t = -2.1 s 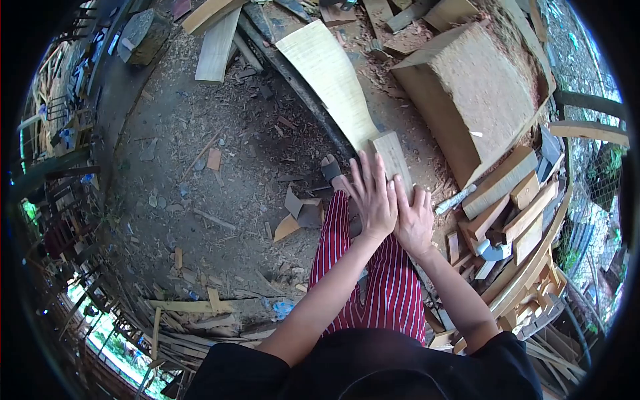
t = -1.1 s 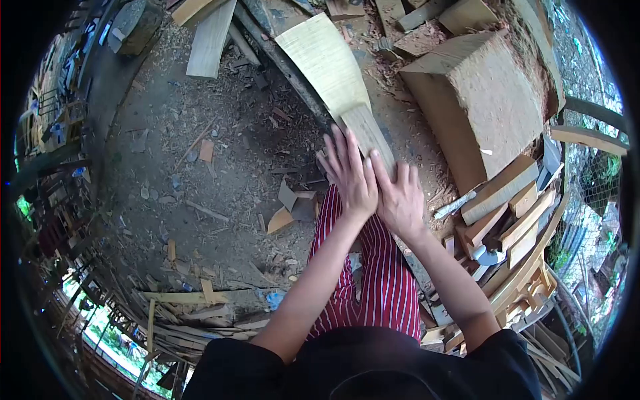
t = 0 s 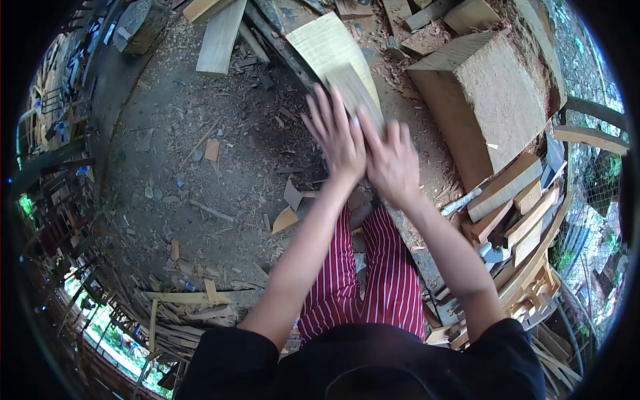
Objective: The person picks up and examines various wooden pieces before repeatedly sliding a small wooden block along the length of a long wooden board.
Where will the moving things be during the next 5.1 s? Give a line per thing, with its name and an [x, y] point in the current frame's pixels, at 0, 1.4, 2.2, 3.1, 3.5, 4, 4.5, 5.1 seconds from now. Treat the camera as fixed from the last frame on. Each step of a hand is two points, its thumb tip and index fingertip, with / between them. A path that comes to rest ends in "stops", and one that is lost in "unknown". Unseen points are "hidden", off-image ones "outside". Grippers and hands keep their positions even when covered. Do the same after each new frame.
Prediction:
small gray-brown wooden block: [364, 112] [339, 50] [309, 26] [316, 36] [384, 149] [352, 59] [379, 132] [319, 24]
left hand: [356, 117]/[330, 88] [329, 51]/[301, 25] [296, 25]/[269, 6] [307, 35]/[278, 15] [379, 150]/[353, 120] [343, 57]/[315, 30] [371, 137]/[343, 108] [309, 22]/[285, 1]
right hand: [371, 149]/[360, 113] [347, 80]/[335, 42] [309, 46]/[300, 18] [324, 60]/[310, 27] [389, 179]/[382, 145] [356, 88]/[344, 53] [383, 162]/[374, 129] [323, 43]/[313, 17]

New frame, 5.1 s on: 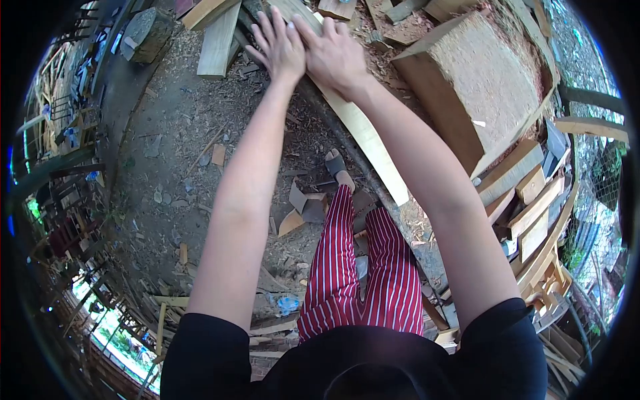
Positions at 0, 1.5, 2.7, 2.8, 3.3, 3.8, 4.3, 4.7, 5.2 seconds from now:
small gray-brown wooden block: [303, 24] [389, 167] [356, 86] [330, 45] [381, 148] [300, 28] [419, 156] [433, 197] [433, 197]
left hand: [294, 23]/[272, 6] [378, 168]/[356, 138] [344, 89]/[322, 60] [322, 52]/[298, 27] [371, 158]/[353, 129] [292, 31]/[268, 14] [410, 168]/[400, 138] [371, 198]/[358, 165] [352, 181]/[329, 152]
right hand: [307, 41]/[296, 18] [387, 191]/[379, 161] [357, 117]/[348, 81] [334, 77]/[323, 45] [381, 179]/[376, 147] [303, 52]/[291, 21] [411, 188]/[414, 159] [383, 195]/[390, 164] [382, 201]/[397, 158]

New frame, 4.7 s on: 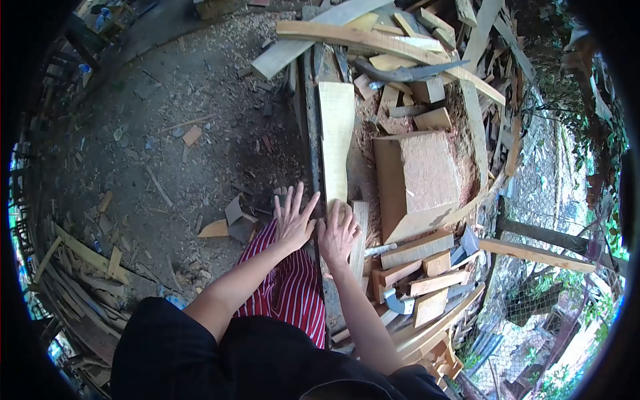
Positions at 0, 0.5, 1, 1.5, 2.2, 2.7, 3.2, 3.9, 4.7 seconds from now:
pale tapered wooden board: [336, 152] [337, 148] [349, 181] [439, 319] [422, 325] [415, 322] stops
long reddish-brown wooden board: [392, 45] [392, 45] [392, 45] [392, 45] [392, 45] [392, 45] [436, 56] [444, 35] [493, 12]
left hand: [312, 221]/[317, 192] [311, 197]/[305, 172] [345, 180]/[343, 191] [349, 228]/[346, 224] [356, 251]/[352, 241] [343, 100]/[345, 92] [312, 42]/[320, 23] [344, 29]/[336, 45] outside/[398, 2]
right hand: [323, 222]/[340, 201] [325, 220]/[349, 195] [326, 240]/[316, 249] [383, 356]/[410, 358] [369, 348]/[373, 342] [362, 331]/[373, 323] [327, 329]/[335, 324] [295, 323]/[302, 320] [271, 311]/[276, 307]

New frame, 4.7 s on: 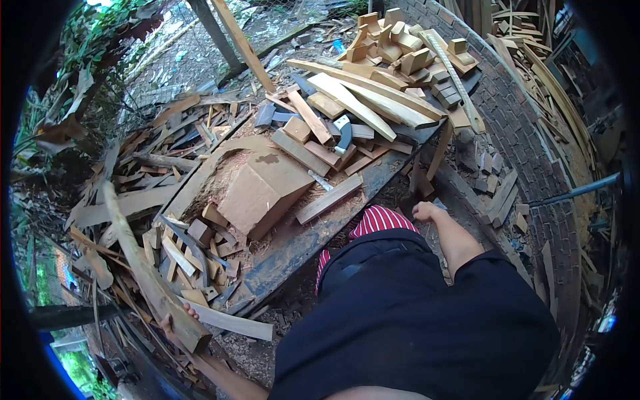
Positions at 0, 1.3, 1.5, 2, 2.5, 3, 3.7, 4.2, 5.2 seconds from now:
small gray-brown wooden block: [330, 199] [330, 199] [330, 199] [330, 199] [330, 199] [330, 199] [340, 198] [300, 241] [358, 198]
long reddish-brown wooden board: [143, 270] [421, 114] [415, 135] [333, 221] [279, 262] [291, 253] [313, 235] [290, 254] [290, 254]
left hand: [164, 316]/[180, 304] [346, 225]/[334, 204] [346, 236]/[338, 224] [298, 253]/[295, 247] [273, 285]/[250, 281] [291, 264]/[270, 276] [351, 207]/[347, 225] [298, 245]/[292, 265] [364, 191]/[355, 214]
right hand: [415, 221]/[412, 217] [416, 112]/[402, 108] [418, 134]/[403, 131] [385, 192]/[360, 187] [320, 245]/[290, 240] [320, 242]/[294, 237] [361, 192]/[342, 198] [321, 230]/[305, 239] [378, 188]/[365, 194]

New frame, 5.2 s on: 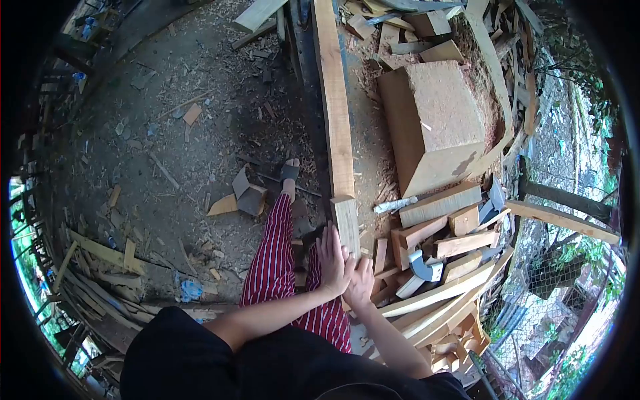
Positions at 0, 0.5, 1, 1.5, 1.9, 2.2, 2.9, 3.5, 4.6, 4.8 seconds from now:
small gray-brown wooden block: [349, 240] [333, 21] [346, 128] [346, 170] [330, 10] [341, 14] [345, 225] [334, 4] [380, 222] [380, 222]
long reddish-brown wooden board: [339, 130] [339, 130] [339, 130] [339, 130] [339, 130] [339, 130] [339, 130] [339, 130] [335, 146] [339, 158]
left hand: [352, 255]/[332, 227] [336, 23]/[310, 5] [349, 141]/[327, 107] [352, 185]/[328, 149] [333, 15]/outside [335, 2]/outside [353, 239]/[333, 208] outside [353, 196]/[336, 172] [350, 224]/[352, 203]
right hand: [342, 270]/[347, 251] [322, 55]/[329, 43] [339, 169]/[346, 144] [340, 207]/[346, 190] [325, 38]/[329, 26] [325, 34]/[332, 26] [342, 260]/[344, 240] [326, 16]/[329, 11] [336, 274]/[364, 251] [345, 297]/[374, 272]

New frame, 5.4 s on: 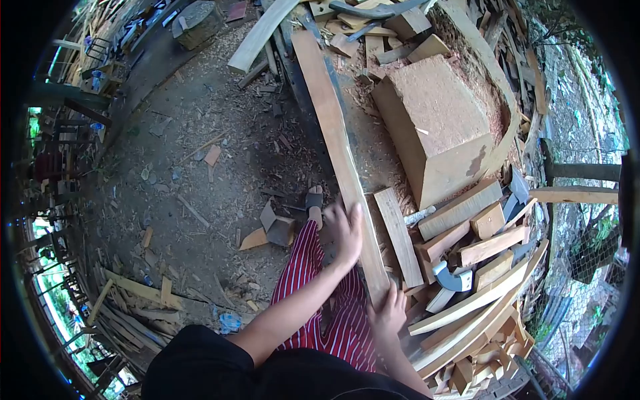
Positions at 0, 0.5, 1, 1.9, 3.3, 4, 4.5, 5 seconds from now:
small gray-brown wooden block: [400, 237] [400, 237] [400, 237] [351, 219] [345, 158] [339, 143] [366, 258] [315, 53]
long reddish-brown wooden board: [345, 165] [335, 171] [338, 180] [338, 155] stops
left hand: [357, 207]/[340, 198] [342, 203]/[325, 186] [340, 200]/[327, 183] [348, 219]/[326, 197] [338, 160]/[319, 137] [331, 141]/[310, 118] [365, 265]/[347, 242] [312, 49]/[295, 38]
right hand: [369, 305]/[393, 281] [358, 306]/[379, 279] [358, 295]/[383, 273] [353, 259]/[358, 229] [338, 197]/[346, 160] [340, 182]/[337, 146] [366, 288]/[369, 265] [314, 77]/[318, 51]

